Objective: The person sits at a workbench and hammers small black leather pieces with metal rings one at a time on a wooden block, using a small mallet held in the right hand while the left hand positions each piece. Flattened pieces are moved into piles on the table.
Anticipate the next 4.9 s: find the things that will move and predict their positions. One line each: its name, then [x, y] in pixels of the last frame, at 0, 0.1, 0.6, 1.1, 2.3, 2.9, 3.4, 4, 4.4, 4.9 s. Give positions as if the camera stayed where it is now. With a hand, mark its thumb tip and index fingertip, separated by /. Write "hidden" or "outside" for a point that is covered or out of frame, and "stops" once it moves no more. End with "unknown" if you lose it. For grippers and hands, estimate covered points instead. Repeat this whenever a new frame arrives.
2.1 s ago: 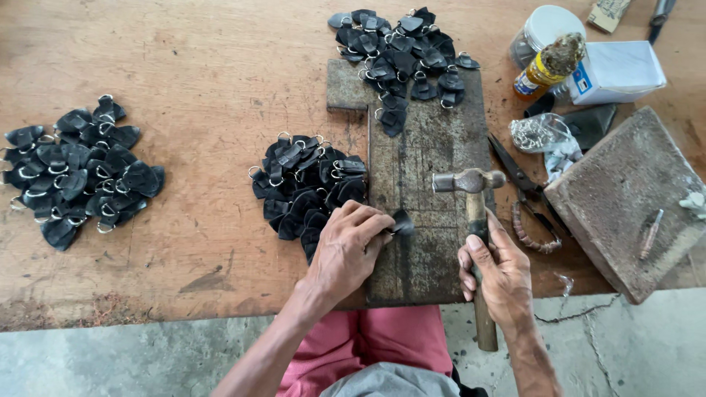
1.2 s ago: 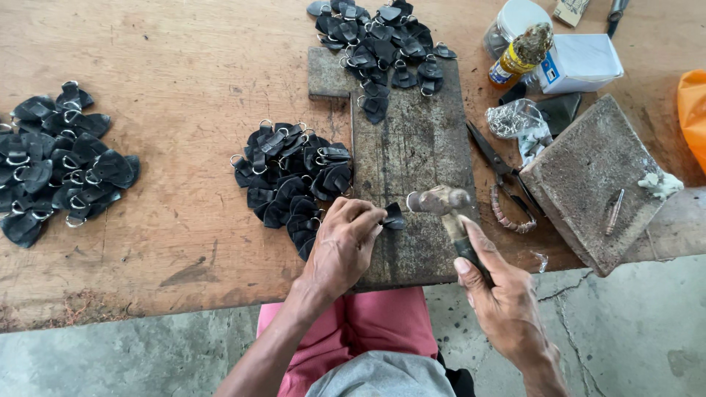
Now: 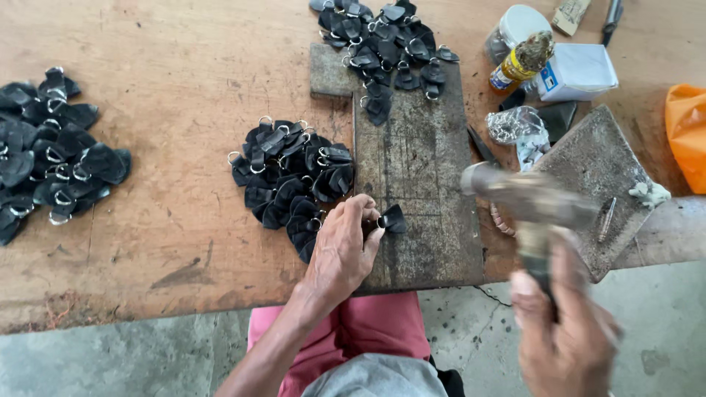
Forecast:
ball-peen hammer with wooden handle: [534, 243] [541, 246] [474, 217] [471, 213] [470, 211] [561, 244] [621, 256] [496, 237] [471, 212] [459, 212]
black leather piece with metal ring: [390, 221] [392, 220] [402, 225] [404, 104] stops
black leather piece with metal ring: hidden hidden hidden hidden [390, 206] [393, 219] [392, 220] [390, 221] [397, 195] [397, 75]
left hand: [380, 230]/[371, 199] [379, 231]/[368, 200] [391, 231]/[399, 205] [329, 192]/[339, 177] [380, 224]/[386, 209] [381, 234]/[377, 196] [381, 231]/[370, 195] [379, 229]/[364, 192] [380, 210]/[398, 184] [386, 98]/[391, 94]
right hand: [525, 277]/[551, 231] [524, 279]/[558, 238] [463, 245]/[481, 206] [465, 237]/[474, 204] [466, 236]/[476, 200] [542, 277]/[577, 229] [586, 307]/[634, 255] [469, 272]/[495, 217] [462, 242]/[480, 202] [458, 238]/[467, 203]

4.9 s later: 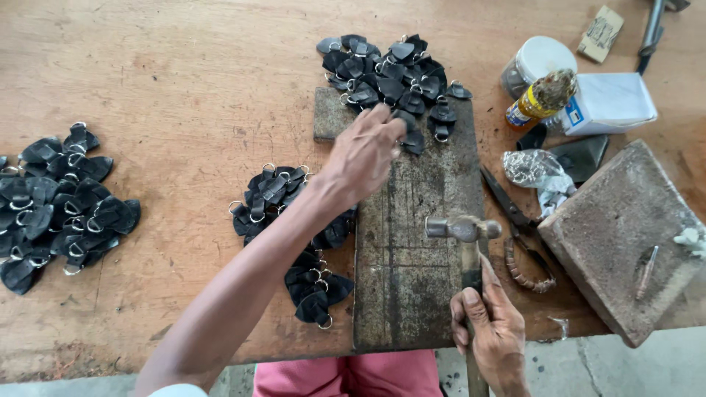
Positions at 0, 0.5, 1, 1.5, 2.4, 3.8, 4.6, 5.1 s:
ball-peen hammer with wooden handle: [470, 262] [473, 261] [473, 261] [459, 291] [444, 289] [480, 269] [481, 264] [562, 299]
black leather piece with metal ring: [347, 200] [350, 201] [389, 238] [395, 251] [399, 273] [406, 209] [398, 160] [398, 160]
black leather piece with metal ring: hidden hidden hidden hidden hidden hidden [391, 252] [392, 276]
left hand: [391, 143]/[396, 137] [335, 210]/[348, 189] [369, 239]/[382, 237] [366, 269]/[385, 239] [383, 284]/[376, 256] [394, 214]/[397, 186] [382, 241]/[381, 236] [381, 286]/[376, 262]
right hand: [468, 294]/[479, 252] [469, 291]/[481, 249] [468, 289]/[481, 247] [457, 328]/[469, 281] [463, 332]/[459, 293] [470, 304]/[489, 260] [478, 295]/[489, 253] [544, 341]/[573, 285]

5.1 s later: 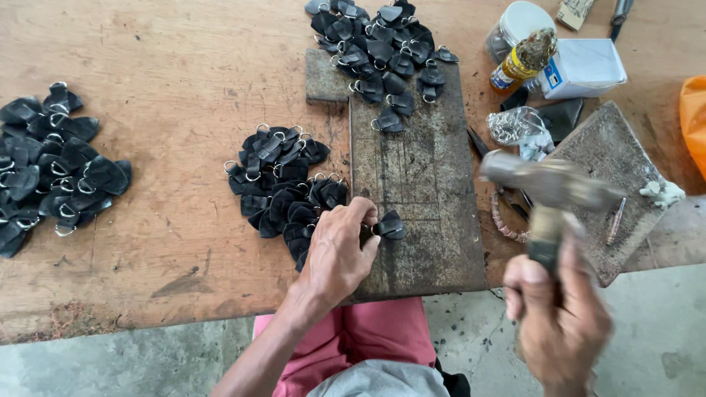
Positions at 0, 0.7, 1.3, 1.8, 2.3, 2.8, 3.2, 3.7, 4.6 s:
ball-peen hammer with wooden handle: [545, 228] [480, 249] [423, 245] [462, 231] [469, 231] [470, 230] [469, 229] [511, 232] [469, 243]
black leather piece with metal ring: [388, 226] [386, 226] [384, 224] [388, 216] [379, 128] stops
black leather piece with metal ring: hidden hidden hidden hidden hidden [352, 175] [386, 222] [387, 217] [388, 226]
left hand: [377, 238]/[372, 215] [378, 240]/[363, 210] [376, 243]/[365, 214] [377, 223]/[390, 203] [341, 153]/[344, 159] [350, 160]/[360, 155] [377, 213]/[378, 203] [374, 231]/[371, 203] [378, 240]/[366, 207]
right hand: [530, 267]/[555, 216] [463, 282]/[494, 232] [434, 279]/[445, 229] [458, 263]/[472, 225] [465, 259]/[476, 222] [466, 258]/[477, 221] [465, 257]/[474, 219] [504, 276]/[527, 224] [469, 284]/[490, 232]

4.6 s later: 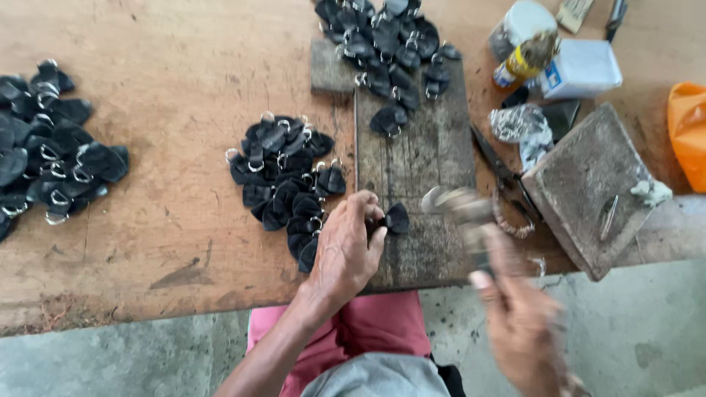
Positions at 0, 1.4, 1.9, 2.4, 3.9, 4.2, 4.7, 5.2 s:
ball-peen hammer with wooden handle: [475, 237] [465, 217] [466, 217] [533, 238] [474, 217] [461, 215] [467, 212] [462, 216]
black leather piece with metal ring: hidden [339, 183] [388, 203] [392, 222] [394, 210] [393, 117] stops
black leather piece with metal ring: hidden hidden [335, 166] [335, 166] [335, 166] [354, 174] [386, 188] [391, 212]
left hand: [382, 233]/[373, 200] [331, 161]/[345, 154] [378, 205]/[375, 200] [382, 234]/[371, 184] [382, 220]/[385, 200] [343, 139]/[353, 136] [361, 192]/[375, 188] [380, 227]/[381, 197]
right hand: [474, 278]/[496, 227] [458, 247]/[471, 211] [461, 245]/[474, 208] [523, 275]/[543, 229] [463, 255]/[485, 212] [458, 247]/[469, 210] [463, 244]/[474, 208] [464, 247]/[471, 209]

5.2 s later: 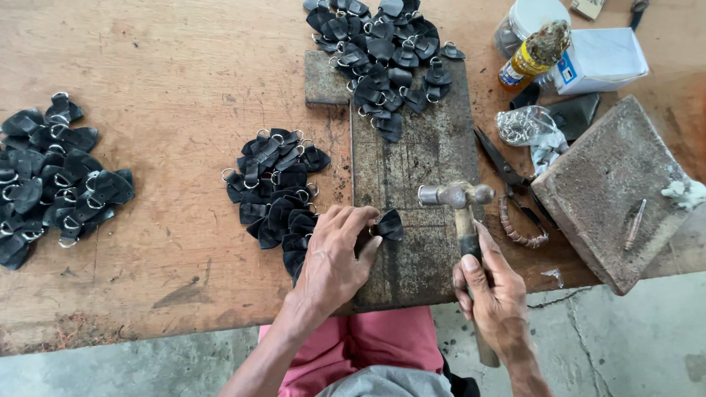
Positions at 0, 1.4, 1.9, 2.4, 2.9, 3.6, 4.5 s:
ball-peen hammer with wooden handle: [466, 228] [429, 252] [547, 286] [486, 260] [484, 255] [493, 245] [460, 227]
black leather piece with metal ring: [387, 226] [384, 228] [384, 228] [383, 227] [384, 227] [383, 226] [380, 206]
left hand: [377, 243]/[376, 211] [375, 243]/[357, 200] [375, 242]/[356, 201] [374, 241]/[355, 203] [375, 244]/[356, 206] [376, 240]/[356, 206] [370, 233]/[363, 214]
right hand: [467, 261]/[476, 220] [431, 287]/[443, 239] [521, 322]/[555, 266] [473, 300]/[512, 248] [466, 291]/[474, 263] [482, 292]/[509, 238] [455, 259]/[470, 215]

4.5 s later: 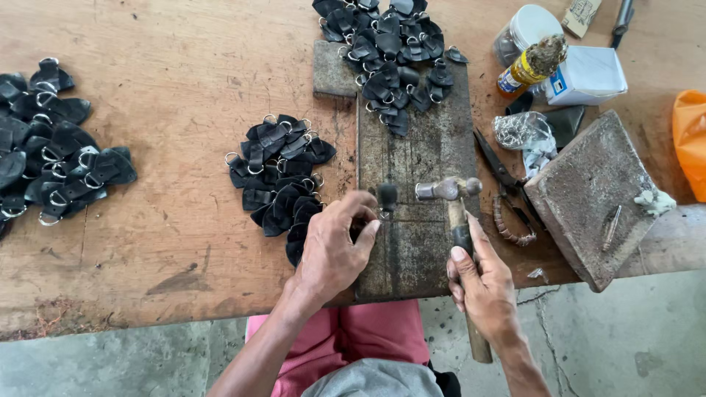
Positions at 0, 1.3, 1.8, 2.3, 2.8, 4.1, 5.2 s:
ball-peen hammer with wooden handle: [459, 223] [466, 221] [475, 246] [482, 240] [480, 219] [475, 213] [451, 247]
black leather piece with metal ring: [386, 198] [417, 234] [417, 228] [416, 228] [407, 167] [399, 107] [399, 107]
black leather piece with metal ring: [320, 151] [320, 151] [320, 151] [320, 151] [320, 151] [391, 206] [400, 231]
left hand: [375, 225]/[370, 205] [394, 240]/[415, 210] [403, 241]/[403, 195] [402, 239]/[395, 197] [387, 165]/[397, 142] [402, 200]/[398, 199] [389, 238]/[379, 190]
right hand: [455, 253]/[468, 213] [466, 252]/[471, 214] [481, 290]/[502, 238] [477, 282]/[500, 230] [468, 254]/[489, 215] [467, 244]/[483, 206] [465, 285]/[472, 256]

